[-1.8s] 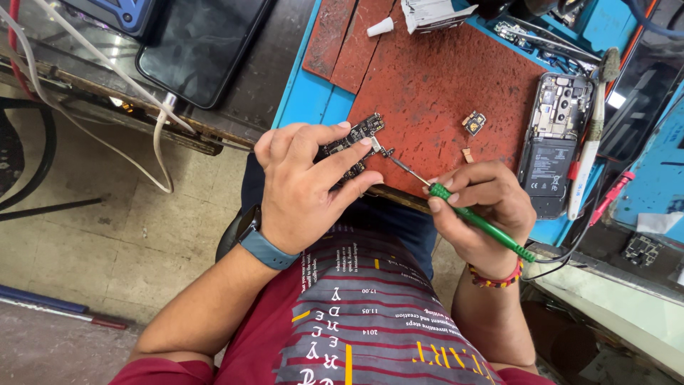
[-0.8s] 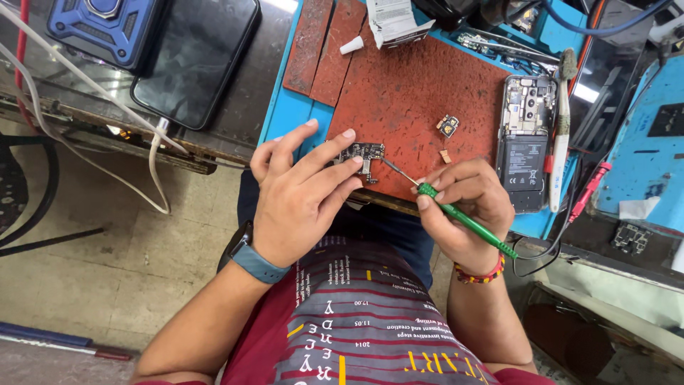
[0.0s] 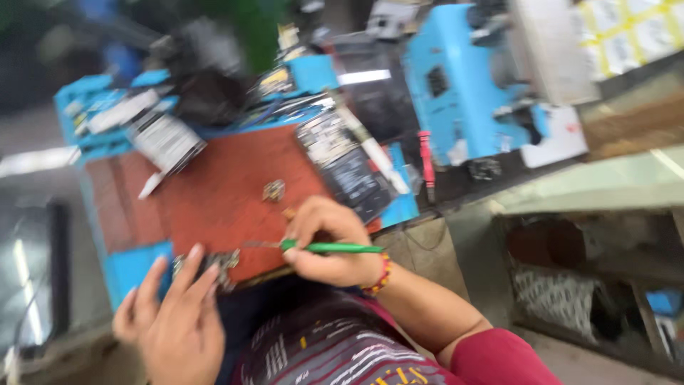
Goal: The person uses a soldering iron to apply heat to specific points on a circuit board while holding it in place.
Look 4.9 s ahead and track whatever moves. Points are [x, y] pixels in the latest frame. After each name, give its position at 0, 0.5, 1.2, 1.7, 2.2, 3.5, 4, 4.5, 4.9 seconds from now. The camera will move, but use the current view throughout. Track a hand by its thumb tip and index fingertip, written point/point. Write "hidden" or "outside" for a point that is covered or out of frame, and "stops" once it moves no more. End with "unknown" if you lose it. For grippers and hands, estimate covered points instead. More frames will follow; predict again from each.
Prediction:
green soldering iron: [315, 247] [317, 244] [441, 218] [435, 217] [436, 219] [446, 223] [433, 256] [460, 245] [437, 249]
black phone circuit board: [211, 266] [211, 276] [337, 164] stops
left hand: [212, 290]/[213, 271] [238, 286]/[193, 263] [346, 195]/[328, 151] stops
right hand: [291, 257]/[304, 247] [293, 252]/[305, 245] [408, 205]/[429, 210] [406, 207]/[426, 212] [407, 208]/[428, 214] [416, 212]/[436, 216] [408, 236]/[428, 248] [446, 224]/[454, 232] [416, 234]/[437, 239]

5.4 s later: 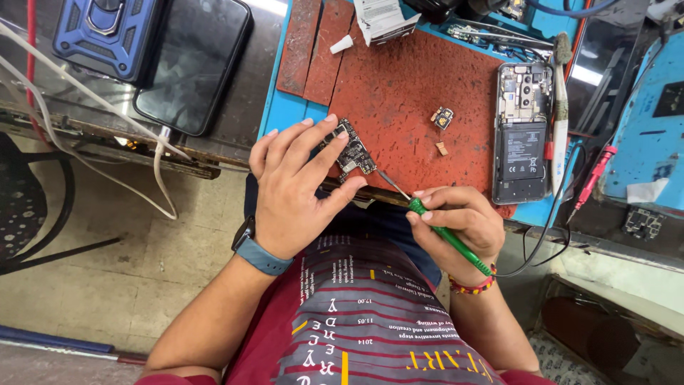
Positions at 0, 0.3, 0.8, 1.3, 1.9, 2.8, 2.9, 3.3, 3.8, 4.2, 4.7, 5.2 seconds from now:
left hand: [360, 182]/[343, 137] [360, 181]/[342, 136] [358, 182]/[341, 137] [360, 182]/[342, 137] [359, 182]/[342, 138] [360, 182]/[342, 137] [359, 181]/[342, 137] [360, 181]/[344, 137] [350, 174]/[348, 143] [300, 175]/[303, 164] [294, 211]/[295, 205] [263, 205]/[263, 197]
right hand: [409, 215]/[429, 217] [410, 212]/[428, 214] [407, 212]/[427, 215] [408, 214]/[427, 216] [409, 210]/[429, 214] [408, 209]/[429, 213] [407, 210]/[429, 213] [407, 210]/[430, 216] [413, 210]/[436, 214] stops

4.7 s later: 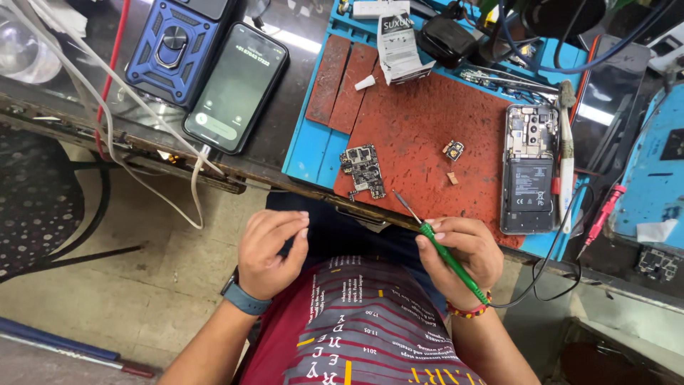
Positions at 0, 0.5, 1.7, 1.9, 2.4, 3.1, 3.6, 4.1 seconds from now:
green soldering iron: [440, 249] [436, 251] [434, 252] [439, 250] [462, 227] [446, 209] stops
left hand: [302, 229]/[303, 223] [275, 223]/[275, 215] [307, 205]/[311, 196] [329, 207]/[331, 197] [368, 200]/[352, 149] [362, 201]/[352, 159] stops
right hand: [420, 233]/[440, 235] [416, 234]/[435, 236] [414, 237]/[433, 239] [419, 234]/[437, 238] [441, 217]/[458, 215] [422, 205]/[437, 200] stops

